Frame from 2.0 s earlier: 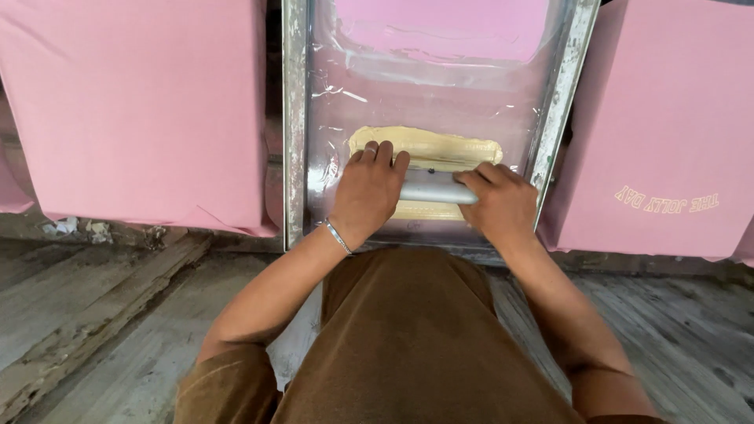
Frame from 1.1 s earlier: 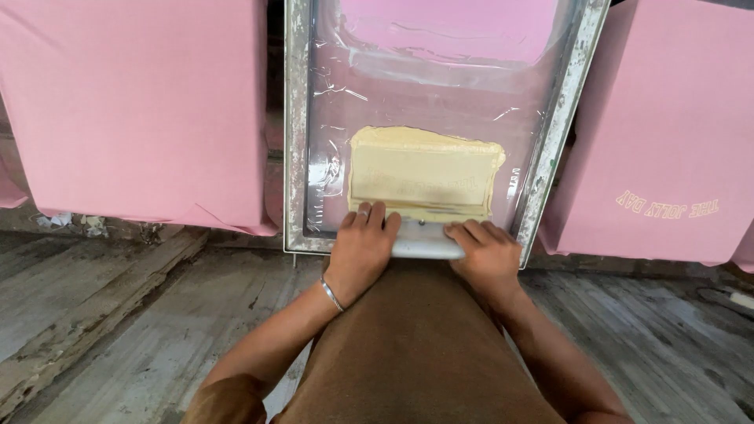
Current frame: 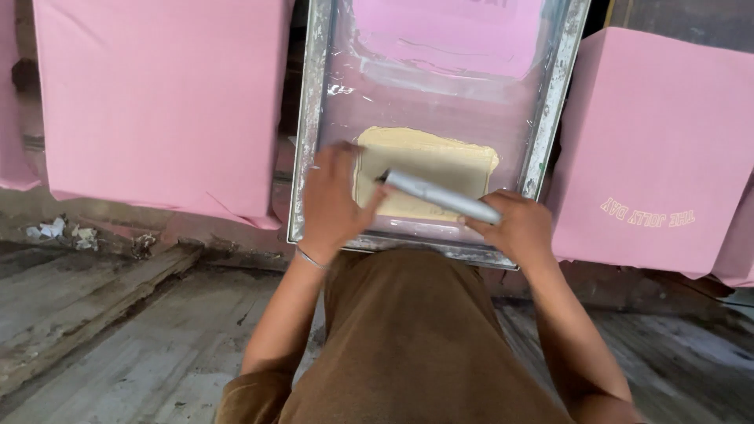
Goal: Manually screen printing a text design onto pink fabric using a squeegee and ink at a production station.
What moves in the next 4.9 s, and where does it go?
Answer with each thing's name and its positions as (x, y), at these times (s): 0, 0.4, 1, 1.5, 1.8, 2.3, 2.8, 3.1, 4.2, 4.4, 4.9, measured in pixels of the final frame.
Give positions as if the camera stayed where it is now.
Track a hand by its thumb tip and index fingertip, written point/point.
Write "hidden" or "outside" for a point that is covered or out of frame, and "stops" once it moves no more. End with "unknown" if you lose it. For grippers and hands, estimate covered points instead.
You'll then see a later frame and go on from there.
metal-framed printing screen: (434, 111) (425, 112) (442, 125) (440, 101) (445, 115) (438, 128) (436, 119) stops
aluminium-handled squeegee: (438, 198) (488, 169) (528, 182) (510, 154) (510, 164) (466, 177) (431, 187) (427, 209) (431, 209) (431, 193) (427, 234)
left hand: (389, 185)/(362, 152) (299, 155)/(297, 170) (306, 187)/(307, 190) (311, 153)/(287, 158) (320, 162)/(305, 172) (313, 174)/(293, 168) (392, 176)/(392, 178) (389, 192)/(388, 197) (389, 193)/(392, 196) (390, 175)/(392, 179) (394, 231)/(391, 220)
right hand: (467, 219)/(479, 207) (493, 199)/(511, 187) (525, 213)/(541, 194) (513, 183)/(537, 170) (516, 192)/(537, 179) (482, 204)/(501, 190) (458, 196)/(463, 187) (456, 220)/(458, 214) (462, 218)/(463, 211) (461, 198)/(462, 193) (458, 242)/(459, 238)

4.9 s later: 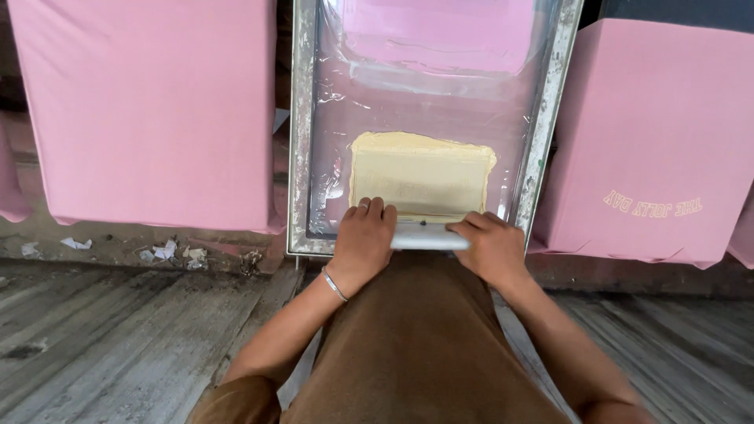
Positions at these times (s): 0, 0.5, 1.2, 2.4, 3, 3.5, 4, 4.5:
metal-framed printing screen: (426, 113) (414, 112) (437, 137) (428, 96) (426, 110) stops
aluminium-handled squeegee: (423, 233) (468, 182) (520, 199) (493, 151) (421, 187) (423, 198) (426, 166) (423, 215)
left hand: (390, 232)/(386, 222) (281, 174)/(285, 183) (300, 212)/(300, 219) (313, 163)/(303, 169) (382, 178)/(382, 181) (387, 185)/(386, 184) (389, 154)/(389, 158) (383, 205)/(386, 210)
right hand: (455, 239)/(455, 235) (481, 212)/(499, 195) (514, 233)/(531, 217) (505, 185)/(522, 167) (457, 205)/(450, 187) (455, 204)/(454, 199) (459, 169)/(455, 160) (455, 221)/(455, 213)

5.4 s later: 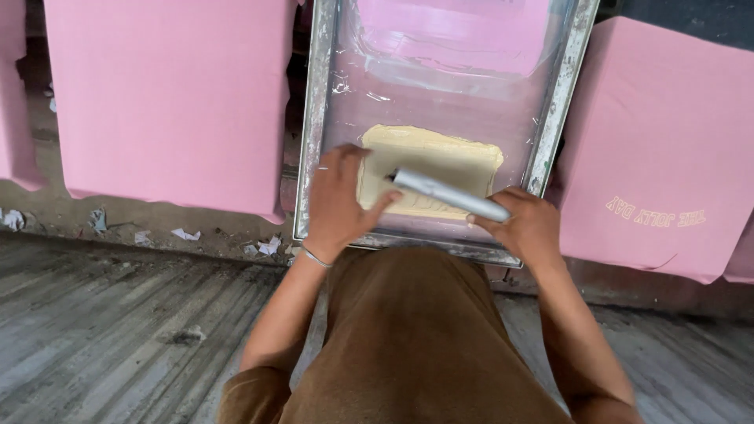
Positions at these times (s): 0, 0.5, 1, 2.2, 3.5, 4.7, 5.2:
metal-framed printing screen: (438, 108) (449, 114) (444, 114) (388, 121) (357, 129) stops
aluminium-handled squeegee: (448, 196) (516, 177) (503, 184) (442, 177) (385, 264) (392, 244) (425, 187)
left hand: (401, 192)/(369, 151) (327, 169)/(320, 181) (301, 178)/(298, 182) (281, 183)/(270, 184) (347, 253)/(348, 252) (355, 227)/(357, 229) (306, 168)/(288, 145)
right hand: (475, 217)/(488, 208) (521, 209)/(540, 192) (505, 220)/(527, 201) (451, 211)/(469, 198) (419, 270)/(417, 264) (426, 248)/(424, 245) (447, 215)/(466, 205)

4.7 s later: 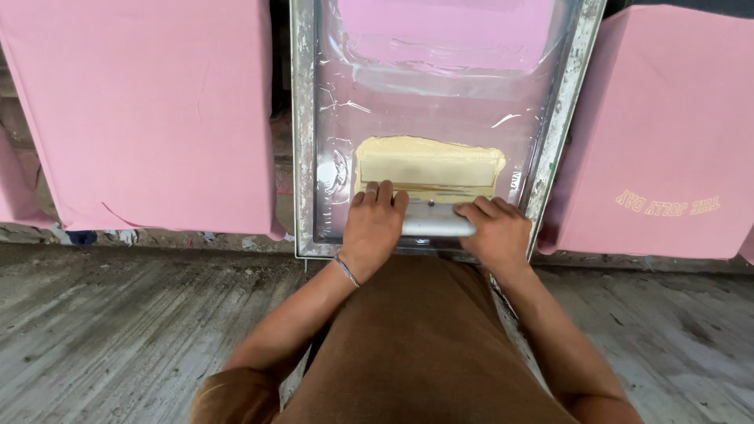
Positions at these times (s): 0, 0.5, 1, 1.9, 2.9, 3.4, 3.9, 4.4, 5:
metal-framed printing screen: (436, 115) (436, 115) (466, 86) (321, 71) (301, 98) stops
aluminium-handled squeegee: (430, 217) (460, 157) (562, 119) (437, 112) (381, 185) (389, 164) (384, 208) (385, 233) (392, 212)
left hand: (393, 203)/(395, 205) (345, 147)/(323, 125) (360, 135)/(350, 141) (249, 129)/(245, 137) (367, 213)/(346, 164) (342, 161)/(350, 149) (347, 203)/(348, 199) (347, 220)/(347, 222) (354, 198)/(355, 200)
right hand: (464, 218)/(462, 216) (485, 184)/(505, 172) (552, 151)/(578, 134) (443, 144)/(473, 132) (419, 199)/(418, 183) (420, 171)/(421, 159) (418, 212)/(415, 201) (418, 231)/(414, 231) (427, 215)/(423, 212)

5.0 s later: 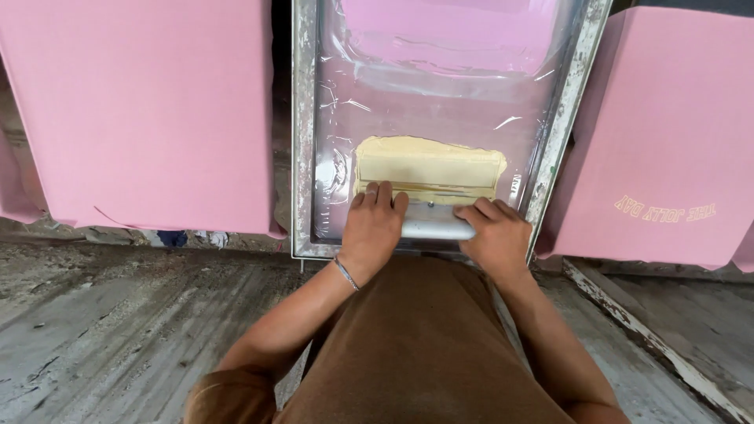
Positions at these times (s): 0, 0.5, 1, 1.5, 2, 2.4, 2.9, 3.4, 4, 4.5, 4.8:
metal-framed printing screen: (436, 117) (436, 117) (467, 90) (365, 103) (352, 61) (354, 85) (311, 87) stops
aluminium-handled squeegee: (431, 218) (447, 173) (550, 130) (478, 162) (464, 114) (448, 155) (392, 202) (387, 202) (389, 192) (395, 171) (391, 212)
left hand: (394, 203)/(395, 205) (380, 156)/(349, 128) (349, 131)/(340, 142) (283, 161)/(280, 170) (271, 127)/(258, 135) (280, 163)/(276, 169) (358, 199)/(358, 183) (349, 188)/(350, 184) (350, 179)/(352, 175) (355, 162)/(362, 157) (352, 196)/(354, 197)
right hand: (464, 221)/(461, 219) (474, 193)/(489, 183) (542, 161)/(565, 144) (478, 191)/(498, 171) (465, 147)/(492, 128) (454, 187)/(478, 166) (425, 214)/(426, 203) (421, 211)/(416, 201) (424, 205)/(418, 191) (428, 176)/(424, 166) (425, 218)/(423, 211)

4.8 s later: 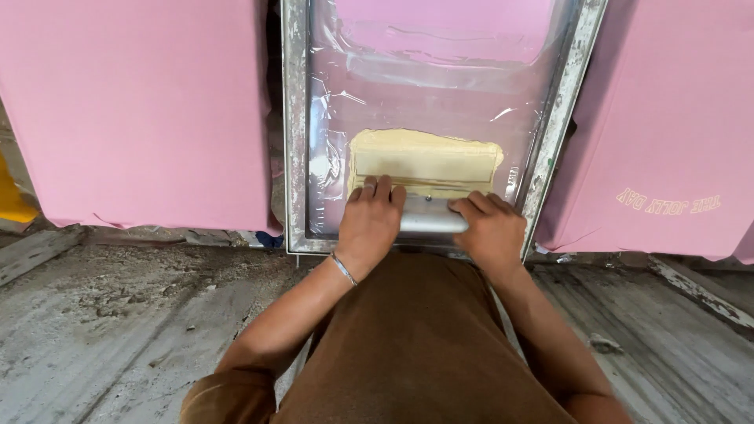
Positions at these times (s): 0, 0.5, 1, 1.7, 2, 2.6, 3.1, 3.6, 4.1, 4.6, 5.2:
metal-framed printing screen: (430, 111) (430, 111) (408, 78) (374, 75) (399, 64) (394, 85) (416, 97) stops
aluminium-handled squeegee: (428, 212) (410, 163) (465, 125) (450, 143) (468, 125) (453, 128) (412, 191) (417, 162) (416, 184) (411, 224) (406, 210)
left hand: (391, 198)/(393, 199) (346, 150)/(315, 118) (274, 134)/(275, 143) (256, 154)/(252, 167) (271, 131)/(265, 139) (268, 136)/(264, 142) (378, 189)/(379, 180) (376, 156)/(384, 150) (372, 179)/(381, 175) (370, 219)/(374, 212) (366, 203)/(372, 194)
right hand: (459, 217)/(457, 211) (436, 187)/(453, 171) (476, 160)/(493, 144) (458, 171)/(481, 155) (474, 152)/(495, 140) (462, 155)/(477, 144) (443, 200)/(443, 189) (447, 164)/(450, 159) (449, 190)/(448, 179) (444, 229)/(439, 221) (442, 218)/(438, 211)

